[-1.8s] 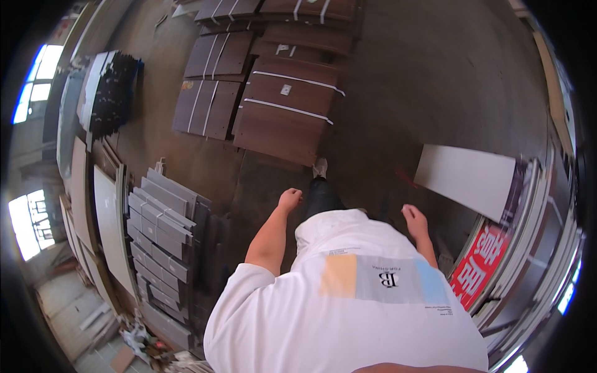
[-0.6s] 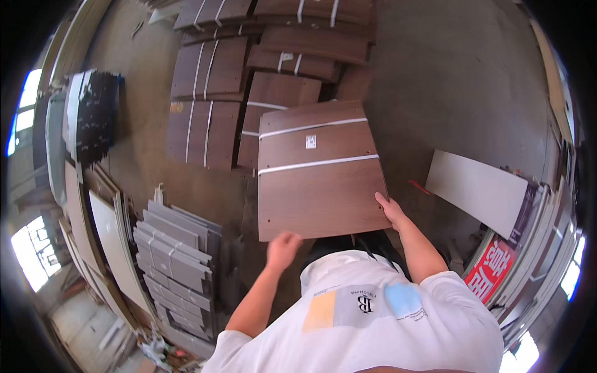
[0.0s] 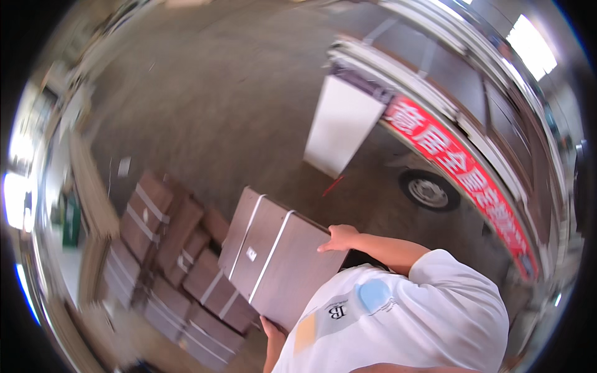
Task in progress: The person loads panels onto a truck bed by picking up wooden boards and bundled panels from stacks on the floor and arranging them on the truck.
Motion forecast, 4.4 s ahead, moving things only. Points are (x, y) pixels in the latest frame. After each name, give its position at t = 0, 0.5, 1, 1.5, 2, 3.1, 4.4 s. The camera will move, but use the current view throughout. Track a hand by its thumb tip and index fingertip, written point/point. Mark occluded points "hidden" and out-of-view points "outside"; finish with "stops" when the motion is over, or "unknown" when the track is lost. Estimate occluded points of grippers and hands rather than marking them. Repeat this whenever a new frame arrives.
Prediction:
wide brown strapped panel bundle with white label: (278, 256) (315, 131) (404, 35) (401, 38) (397, 38) (391, 29) (391, 29)
left hand: (263, 313)/(273, 306) (247, 215)/(257, 218) (324, 23)/(327, 31) (336, 26)/(336, 27) (325, 19)/(331, 21) (309, 277)/(311, 278) (277, 275)/(280, 274)
right hand: (324, 252)/(336, 235) (402, 196)/(406, 180) (445, 93)/(451, 95) (429, 96)/(450, 82) (423, 86)/(443, 74) (416, 72)/(435, 67) (253, 212)/(258, 207)

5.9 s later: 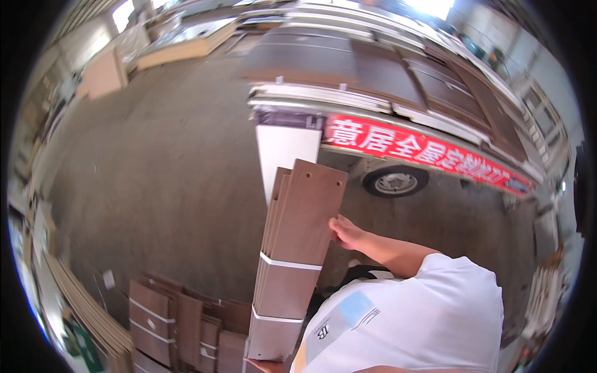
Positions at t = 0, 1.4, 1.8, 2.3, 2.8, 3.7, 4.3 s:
long narrow brown strapped board bundle: (293, 264) (475, 102) (461, 80) (440, 61) (423, 53) stops
left hand: (247, 359)/(258, 344) (425, 142)/(411, 136) (438, 95)/(430, 95) (415, 53)/(411, 57) (383, 26)/(381, 28) (414, 53)/(410, 45) (414, 57)/(406, 46)
right hand: (332, 223)/(318, 217) (493, 108)/(484, 107) (463, 78)/(457, 79) (455, 79)/(450, 78) stops

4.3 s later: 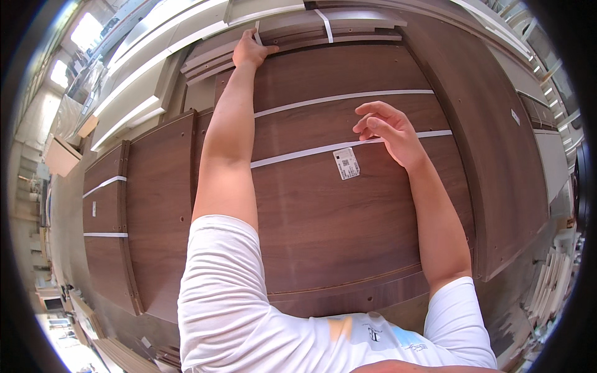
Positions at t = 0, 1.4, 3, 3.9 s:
long narrow brown strapped board bundle: (294, 34) (295, 35) (298, 30) (308, 31)
left hand: (280, 50)/(256, 32) (269, 45)/(256, 39) (285, 44)/(283, 22) (311, 285)/(319, 256)
right hand: (372, 120)/(361, 113) (365, 136)/(357, 126) (355, 152)/(354, 140) (353, 119)/(349, 120)

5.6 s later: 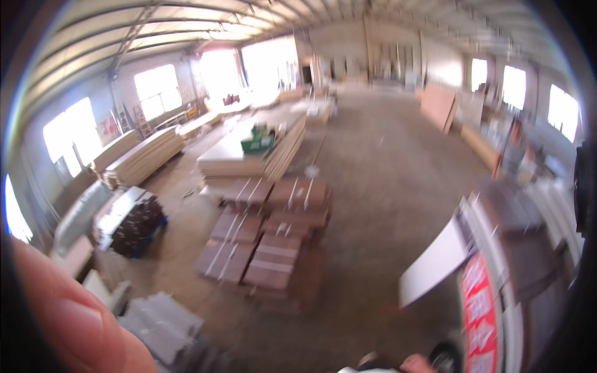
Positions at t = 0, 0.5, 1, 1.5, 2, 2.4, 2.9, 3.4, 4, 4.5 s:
short brown panel bundle with two white straps: (272, 261) (272, 261) (272, 261) (272, 261) (272, 255) (279, 266) (280, 273) (290, 258) (368, 368) hidden
right hand: (406, 365)/(407, 366) (387, 333)/(387, 334) (370, 292)/(370, 294) (353, 280)/(356, 281) (298, 242)/(303, 236) (306, 254)/(314, 253) (310, 257)/(317, 268) (344, 272)/(344, 288) outside unknown

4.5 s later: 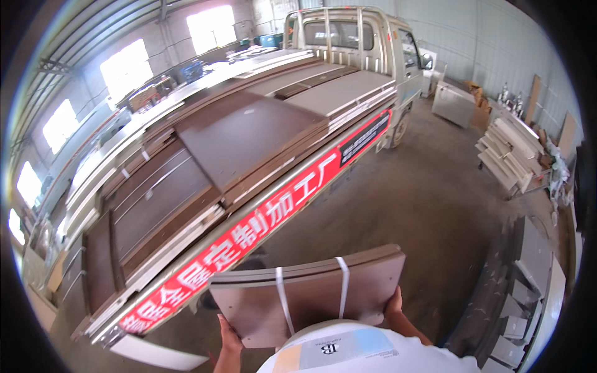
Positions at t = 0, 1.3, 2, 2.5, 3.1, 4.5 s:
short brown panel bundle with two white straps: (310, 297) (378, 67) (346, 54) (341, 51) stops
left hand: (224, 316)/(235, 305) (329, 82)/(330, 88) (306, 72)/(298, 77) (323, 81)/(312, 74) (320, 79)/(310, 72) (317, 77)/(307, 72)
right hand: (399, 285)/(387, 281) (431, 101)/(425, 106) (351, 58)/(351, 61) (345, 76)/(342, 65) (343, 75)/(340, 64) (339, 75)/(336, 64)

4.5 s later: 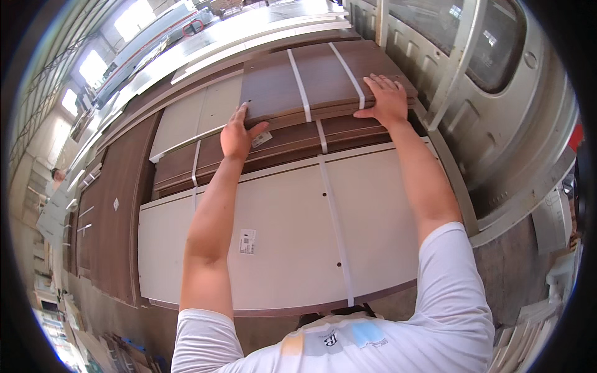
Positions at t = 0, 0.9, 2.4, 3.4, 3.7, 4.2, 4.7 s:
left hand: (270, 122)/(250, 103) (270, 290)/(261, 271) outside outside outside outside outside
right hand: (364, 115)/(373, 79) (372, 106)/(379, 73) (200, 333)/(206, 333) (156, 338)/(159, 336) (131, 353)/(134, 352) outside outside

